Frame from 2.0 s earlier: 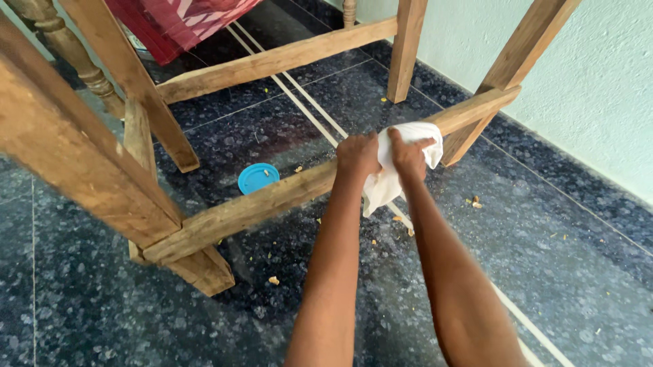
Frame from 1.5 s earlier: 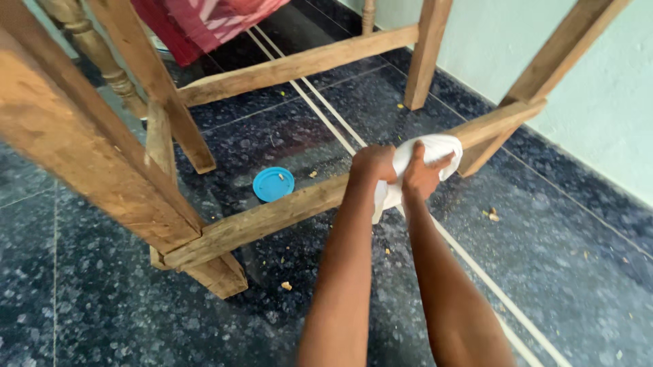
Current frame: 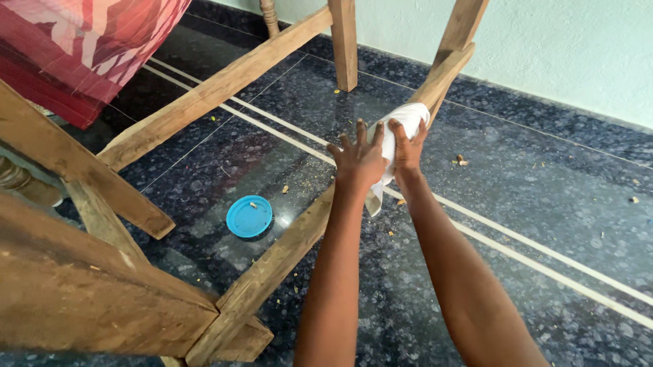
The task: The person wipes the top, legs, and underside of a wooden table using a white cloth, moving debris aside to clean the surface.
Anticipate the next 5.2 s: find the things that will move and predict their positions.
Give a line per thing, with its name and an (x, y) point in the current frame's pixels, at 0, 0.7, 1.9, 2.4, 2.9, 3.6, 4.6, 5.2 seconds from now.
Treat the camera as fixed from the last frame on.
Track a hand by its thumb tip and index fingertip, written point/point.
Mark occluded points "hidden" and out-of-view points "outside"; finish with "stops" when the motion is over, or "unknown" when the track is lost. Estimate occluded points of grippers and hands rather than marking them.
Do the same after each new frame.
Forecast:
white cloth: (394, 145) (388, 164) (382, 176) (398, 153) (406, 141) (423, 108) (434, 84) (433, 84)
left hand: (388, 162)/(379, 122) (375, 180)/(375, 139) (359, 197)/(346, 154) (369, 170)/(354, 139) (381, 160)/(370, 126) (390, 147)/(382, 115) (407, 120)/(401, 93) (404, 134)/(401, 96)
right hand: (394, 123)/(422, 119) (388, 140)/(404, 140) (367, 149)/(398, 140) (368, 133)/(417, 126) (377, 122)/(426, 110) (385, 109)/(434, 89) (403, 92)/(445, 70) (404, 93)/(446, 69)

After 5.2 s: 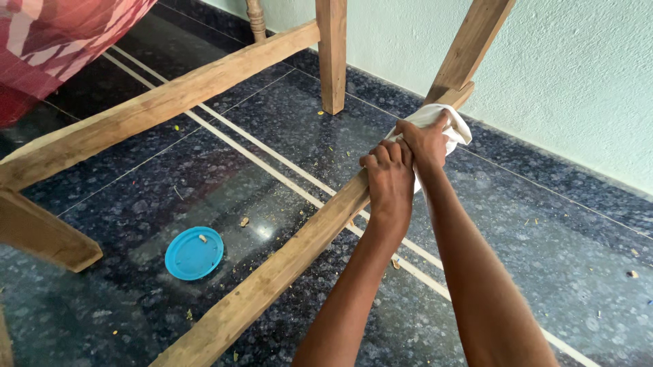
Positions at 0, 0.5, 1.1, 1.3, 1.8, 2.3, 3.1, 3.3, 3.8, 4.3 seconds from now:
white cloth: (434, 128) (428, 132) (411, 147) (409, 153) (392, 182) (370, 220) (348, 261) (348, 266) (439, 284) (453, 285)
left hand: (393, 184)/(394, 139) (395, 179)/(398, 138) (382, 204)/(393, 152) (379, 202)/(392, 156) (365, 218)/(382, 179) (334, 272)/(359, 222) (315, 295)/(336, 257) (319, 296)/(333, 261) (359, 303)/(360, 281) (360, 256)/(352, 251)
right hand: (398, 132)/(450, 110) (401, 129)/(451, 116) (395, 138)/(431, 131) (396, 141)/(427, 136) (389, 160)/(413, 155) (370, 186)/(401, 180) (349, 217)/(366, 212) (354, 231)/(365, 237) (472, 235)/(483, 228) (538, 194)/(528, 181)

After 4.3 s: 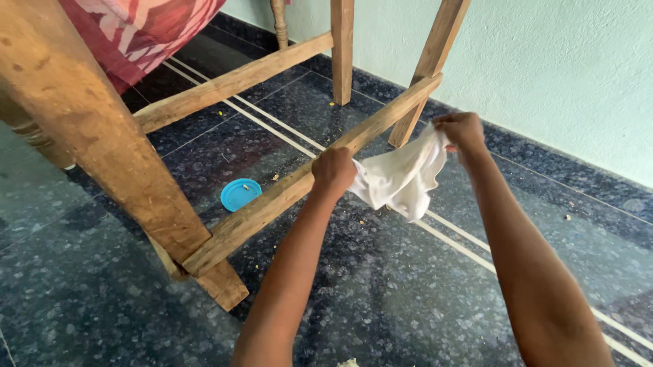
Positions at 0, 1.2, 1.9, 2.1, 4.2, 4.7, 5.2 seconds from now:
white cloth: (401, 177) outside outside outside outside outside outside
left hand: (348, 162)/(344, 161) outside outside outside unknown
right hand: (443, 122)/(439, 116) outside outside outside outside outside outside

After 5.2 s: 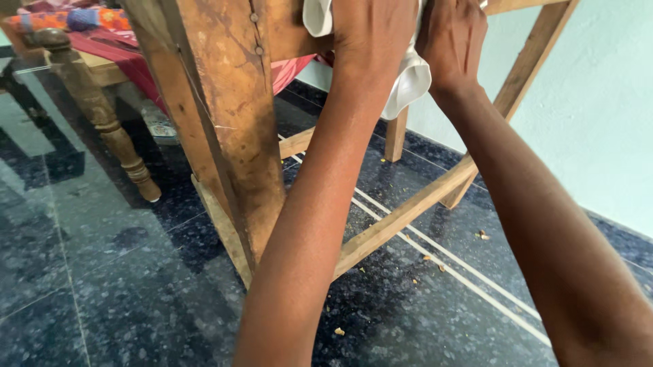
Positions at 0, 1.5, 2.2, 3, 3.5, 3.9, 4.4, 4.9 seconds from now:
white cloth: (409, 66) outside outside outside outside outside outside outside
right hand: (433, 9)/outside (493, 7)/outside (515, 13)/outside (528, 9)/outside (533, 12)/outside (542, 4)/outside (536, 30)/outside (579, 17)/outside

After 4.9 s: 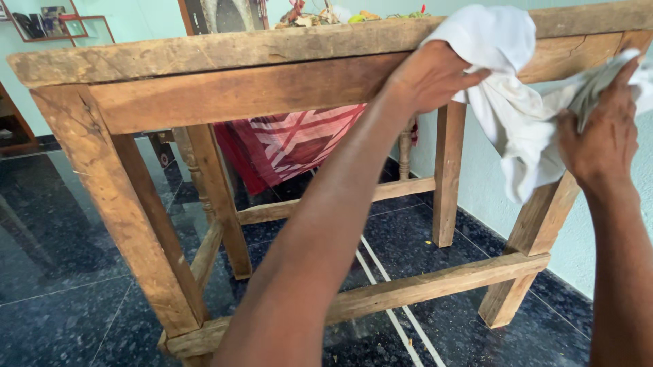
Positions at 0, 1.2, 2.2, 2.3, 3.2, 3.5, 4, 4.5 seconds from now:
white cloth: (520, 97) (529, 54) (572, 101) (571, 106) (561, 182) (550, 204) (529, 239) (524, 243)
left hand: (453, 81)/(489, 66) (470, 87)/(514, 57) unknown
right hand: (564, 121)/(642, 72) (542, 79)/(586, 19) (586, 126)/(615, 103) (581, 136)/(612, 113) (561, 181)/(573, 172) (540, 212)/(552, 203) (540, 252)/(547, 243) (554, 249)/(551, 249)

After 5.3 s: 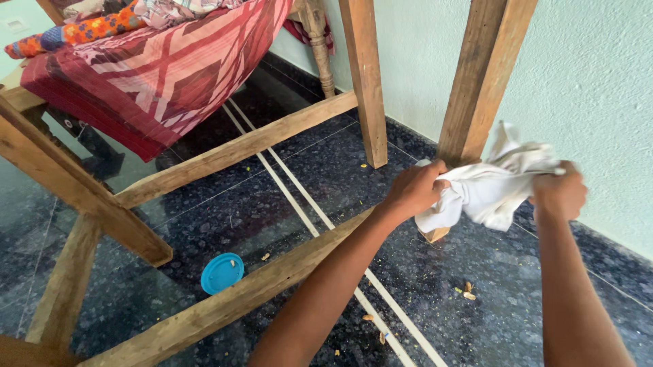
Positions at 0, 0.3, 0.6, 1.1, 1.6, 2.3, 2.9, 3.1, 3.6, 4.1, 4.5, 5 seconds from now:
white cloth: (488, 189) (526, 173) (527, 185) (559, 143) (560, 170) (418, 214) (432, 224) (432, 223) (407, 211) (418, 193) (365, 190) (388, 211)
left hand: (448, 183)/(443, 173) (441, 184)/(436, 178) (442, 196)/(436, 191) (448, 199)/(443, 190) (450, 200)/(445, 191) (343, 148)/(333, 150) (374, 221)/(365, 206) (371, 218)/(363, 214) (347, 147)/(343, 145) (349, 175)/(343, 146) (289, 162)/(285, 145) (321, 201)/(331, 196)
right hand: (555, 175)/(562, 162) (615, 159)/(639, 155) (602, 176)/(610, 175) (611, 133)/(599, 110) (619, 135)/(612, 123) (485, 188)/(493, 181) (496, 168)/(501, 168) (506, 176)/(510, 175) (461, 204)/(487, 186) (524, 141)/(528, 133) (478, 129)/(483, 123) (453, 175)/(440, 158)

